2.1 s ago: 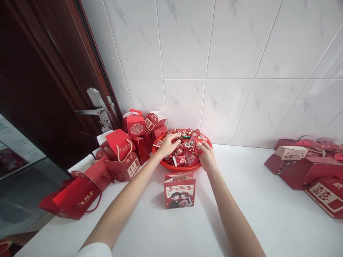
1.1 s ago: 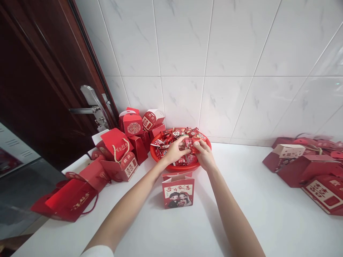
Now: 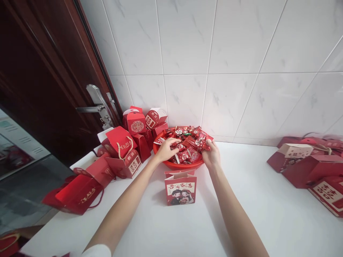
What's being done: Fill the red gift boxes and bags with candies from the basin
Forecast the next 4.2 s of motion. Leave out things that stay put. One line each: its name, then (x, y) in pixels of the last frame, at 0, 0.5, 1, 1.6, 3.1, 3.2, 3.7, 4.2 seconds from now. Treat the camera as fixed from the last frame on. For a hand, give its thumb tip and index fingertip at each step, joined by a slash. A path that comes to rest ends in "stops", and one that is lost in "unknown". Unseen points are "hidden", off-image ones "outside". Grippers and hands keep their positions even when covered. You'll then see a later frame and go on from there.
red and white wrapped candy: hidden hidden hidden hidden (169, 142) (173, 143) (177, 145) (172, 136)
left hand: (177, 149)/(181, 143) (160, 149)/(164, 144) (167, 150)/(170, 143) (175, 147)/(174, 142) (166, 144)/(170, 138) (168, 145)/(172, 139) (174, 146)/(176, 142) (172, 140)/(169, 133)

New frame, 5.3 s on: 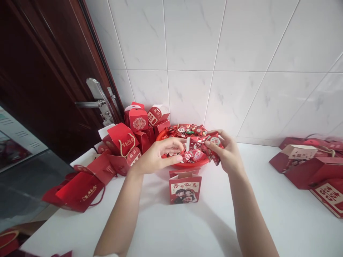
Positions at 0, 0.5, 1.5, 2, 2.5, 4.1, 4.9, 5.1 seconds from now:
red gift bag with cartoon wedding couple: (185, 188) (185, 188) (186, 190) (186, 191) (187, 191) (186, 195) stops
handful of red wrapped candies: (213, 146) (215, 153) (197, 156) (189, 174) (193, 176) (208, 169) (193, 168) (195, 161)
left hand: (183, 161)/(185, 154) (182, 174)/(189, 175) (184, 192)/(189, 171) (183, 192)/(186, 172) (183, 194)/(190, 166) (188, 188)/(186, 189) (195, 198)/(204, 173) (194, 199)/(201, 179)
right hand: (204, 141)/(208, 135) (205, 151)/(206, 145) (190, 159)/(190, 150) (193, 173)/(180, 175) (198, 177)/(185, 184) (205, 166)/(196, 168) (189, 168)/(179, 169) (189, 165)/(183, 159)

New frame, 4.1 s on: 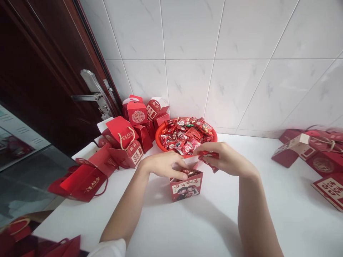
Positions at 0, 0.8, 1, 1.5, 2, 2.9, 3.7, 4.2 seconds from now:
red gift bag with cartoon wedding couple: (186, 184) (188, 184) (188, 184) (186, 182) (184, 184) (192, 172) (194, 163) (195, 163)
handful of red wrapped candies: (208, 159) (192, 158) (195, 151) (191, 155) (185, 164) hidden hidden hidden
left hand: (188, 178)/(186, 179) (195, 187)/(203, 164) (194, 188)/(200, 169) (186, 171)/(187, 168) (179, 170)/(182, 171) (180, 154)/(189, 145) (187, 143)/(187, 131) (188, 144)/(187, 141)
right hand: (205, 157)/(195, 159) (188, 158)/(179, 159) (188, 155)/(182, 150) (190, 159)/(186, 157) (186, 163)/(181, 165) (194, 156)/(191, 152) (202, 142)/(198, 131) (203, 139)/(201, 135)

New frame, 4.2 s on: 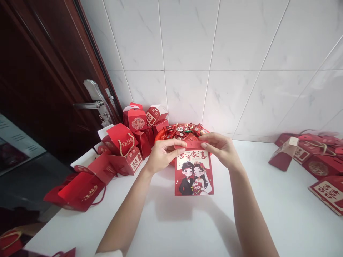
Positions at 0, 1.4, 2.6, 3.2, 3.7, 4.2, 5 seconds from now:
red gift bag with cartoon wedding couple: (193, 168) (253, 165) hidden (318, 169) stops
red gift box with gold rope handles: (121, 139) (121, 139) (121, 139) (121, 139) (121, 139) (120, 140) (129, 142)
left hand: (187, 149)/(186, 147) (225, 188)/(215, 194) (230, 211)/(223, 216) (231, 214)/(226, 217) (194, 190)/(195, 190) (105, 134)/(103, 130) (111, 130)/(113, 134)
right hand: (201, 144)/(199, 141) (264, 150)/(263, 153) unknown

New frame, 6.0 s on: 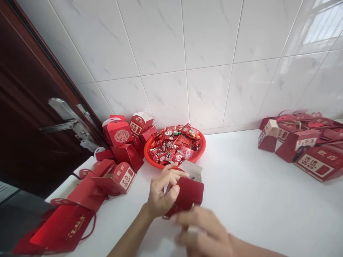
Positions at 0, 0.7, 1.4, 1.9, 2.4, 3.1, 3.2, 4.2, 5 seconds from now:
red gift box with gold rope handles: (185, 193) (192, 189) (202, 190) (196, 194) (187, 197) (178, 197) (177, 200) (185, 195) (184, 195)
left hand: (177, 184)/(175, 194) (192, 199)/(196, 208) (200, 201)/(200, 209) (198, 206)/(198, 178) (185, 186)/(190, 170) (171, 216)/(178, 183) (169, 223)/(179, 184) (183, 219)/(186, 176) (178, 188)/(181, 172)

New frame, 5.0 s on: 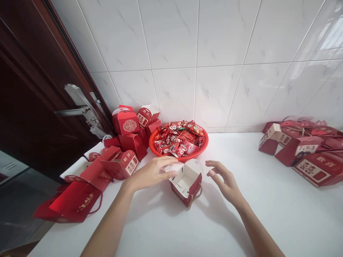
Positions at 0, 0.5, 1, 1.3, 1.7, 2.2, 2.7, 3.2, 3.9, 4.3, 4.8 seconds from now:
bunch of red candy packets: hidden hidden hidden hidden (177, 141) (188, 140) stops
small dark wrapped candy: hidden hidden hidden hidden hidden hidden hidden hidden (165, 125) (165, 128) (177, 130)
left hand: (180, 175)/(183, 163) (177, 148)/(176, 143) (178, 152)/(177, 136) (177, 148)/(178, 136) (178, 148)/(173, 130) (182, 153)/(180, 148) (182, 151)/(180, 148) (181, 148)/(178, 147) (165, 128)/(166, 123) (168, 131)/(167, 128) (178, 131)/(179, 129)
right hand: (209, 170)/(205, 167) (209, 167)/(205, 168) (207, 168)/(205, 169) (203, 158)/(202, 160) (173, 142)/(180, 143) (193, 130)/(192, 132) (190, 133)/(191, 132) (190, 133)/(190, 132) stops

